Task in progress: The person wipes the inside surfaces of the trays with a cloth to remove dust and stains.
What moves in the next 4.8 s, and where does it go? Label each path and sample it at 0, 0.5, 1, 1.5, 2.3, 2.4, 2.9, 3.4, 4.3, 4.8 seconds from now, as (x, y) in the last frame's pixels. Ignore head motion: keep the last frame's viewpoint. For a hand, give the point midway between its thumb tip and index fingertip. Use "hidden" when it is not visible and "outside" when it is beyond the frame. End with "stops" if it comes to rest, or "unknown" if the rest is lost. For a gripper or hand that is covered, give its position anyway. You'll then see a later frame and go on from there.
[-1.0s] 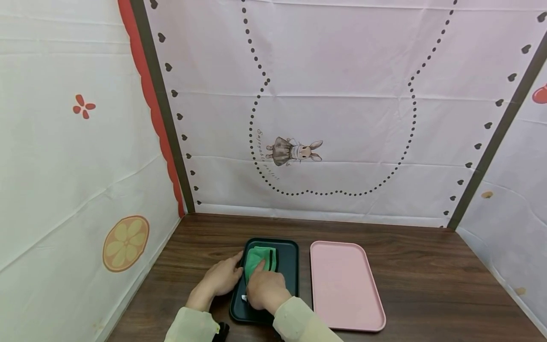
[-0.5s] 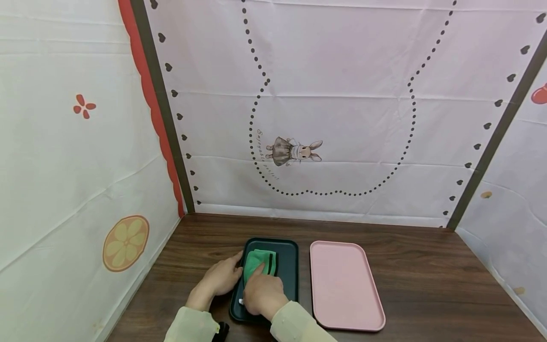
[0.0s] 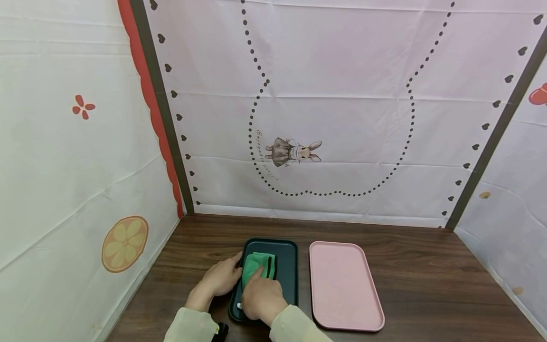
green cleaning cloth: (257, 270) (257, 270) (258, 270) (257, 270) (257, 268) (257, 268) (260, 264) (259, 266) (270, 261) (284, 257)
left hand: (234, 259) (234, 259) (233, 259) (234, 259) (233, 259) (233, 258) (233, 258) (229, 257) (245, 253) (262, 254)
right hand: (242, 283) (241, 282) (241, 275) (243, 273) (246, 270) (247, 269) (253, 264) (253, 265) (261, 259) (276, 254)

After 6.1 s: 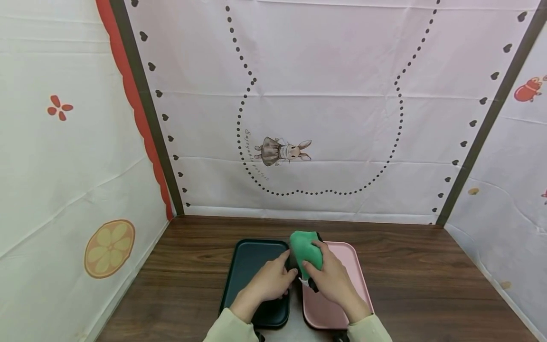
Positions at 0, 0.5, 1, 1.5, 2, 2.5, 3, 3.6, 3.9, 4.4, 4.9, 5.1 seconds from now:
green cleaning cloth: (306, 253) (312, 253) (319, 252) (325, 253) (329, 255) (325, 255) (324, 257) stops
left hand: (283, 259) (289, 261) (293, 268) (294, 277) (291, 271) (291, 276) stops
right hand: (296, 249) (302, 249) (308, 247) (315, 248) (319, 249) (317, 250) (315, 254) (312, 254) stops

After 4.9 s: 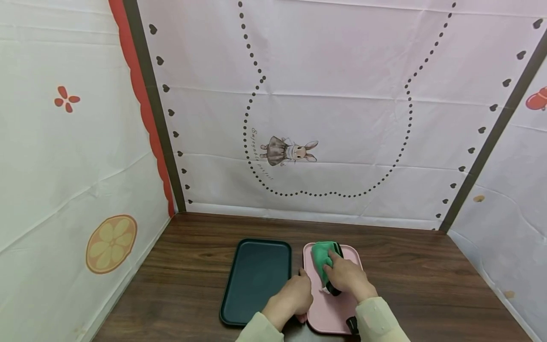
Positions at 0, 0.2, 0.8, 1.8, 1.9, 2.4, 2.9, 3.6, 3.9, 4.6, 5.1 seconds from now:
green cleaning cloth: (326, 260) (325, 260) (323, 260) (320, 258) (319, 258) (320, 259) (320, 259) (318, 261) (318, 262) (319, 266) (318, 269)
right hand: (316, 257) (314, 257) (311, 257) (310, 256) (310, 256) (310, 256) (305, 252) (302, 257) (301, 259) (302, 264) (303, 268)

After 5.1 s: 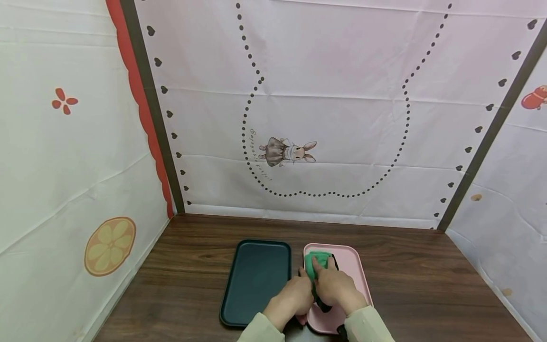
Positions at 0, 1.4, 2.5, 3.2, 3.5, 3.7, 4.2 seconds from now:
green cleaning cloth: (318, 269) (322, 279) (323, 284) (323, 284) (324, 284) (325, 285) (330, 286)
right hand: (303, 268) (303, 281) (305, 285) (307, 286) (308, 285) (309, 285) (313, 284)

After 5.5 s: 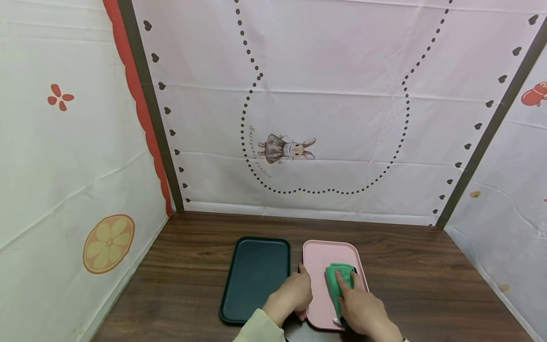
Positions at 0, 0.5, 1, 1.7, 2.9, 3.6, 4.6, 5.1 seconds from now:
green cleaning cloth: (340, 283) (345, 284) (347, 284) (346, 283) (344, 276) (343, 271) (341, 265) (340, 263)
right hand: (325, 284) (329, 283) (332, 283) (331, 282) (330, 273) (329, 269) (328, 262) (327, 258)

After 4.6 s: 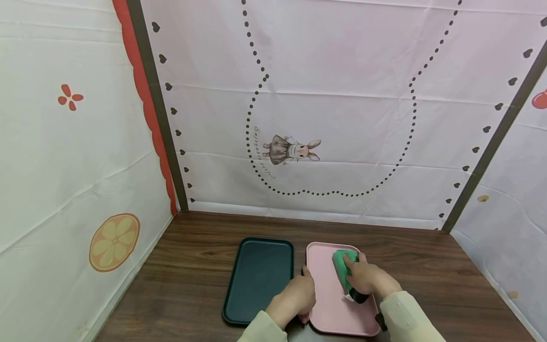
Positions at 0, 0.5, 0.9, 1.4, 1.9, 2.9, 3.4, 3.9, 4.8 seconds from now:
green cleaning cloth: (345, 268) (344, 266) (344, 265) (343, 264) (342, 264) (330, 263) (325, 261) (320, 260) (318, 261)
right hand: (332, 264) (331, 261) (330, 259) (330, 259) (328, 259) (316, 257) (311, 256) (306, 255) (303, 258)

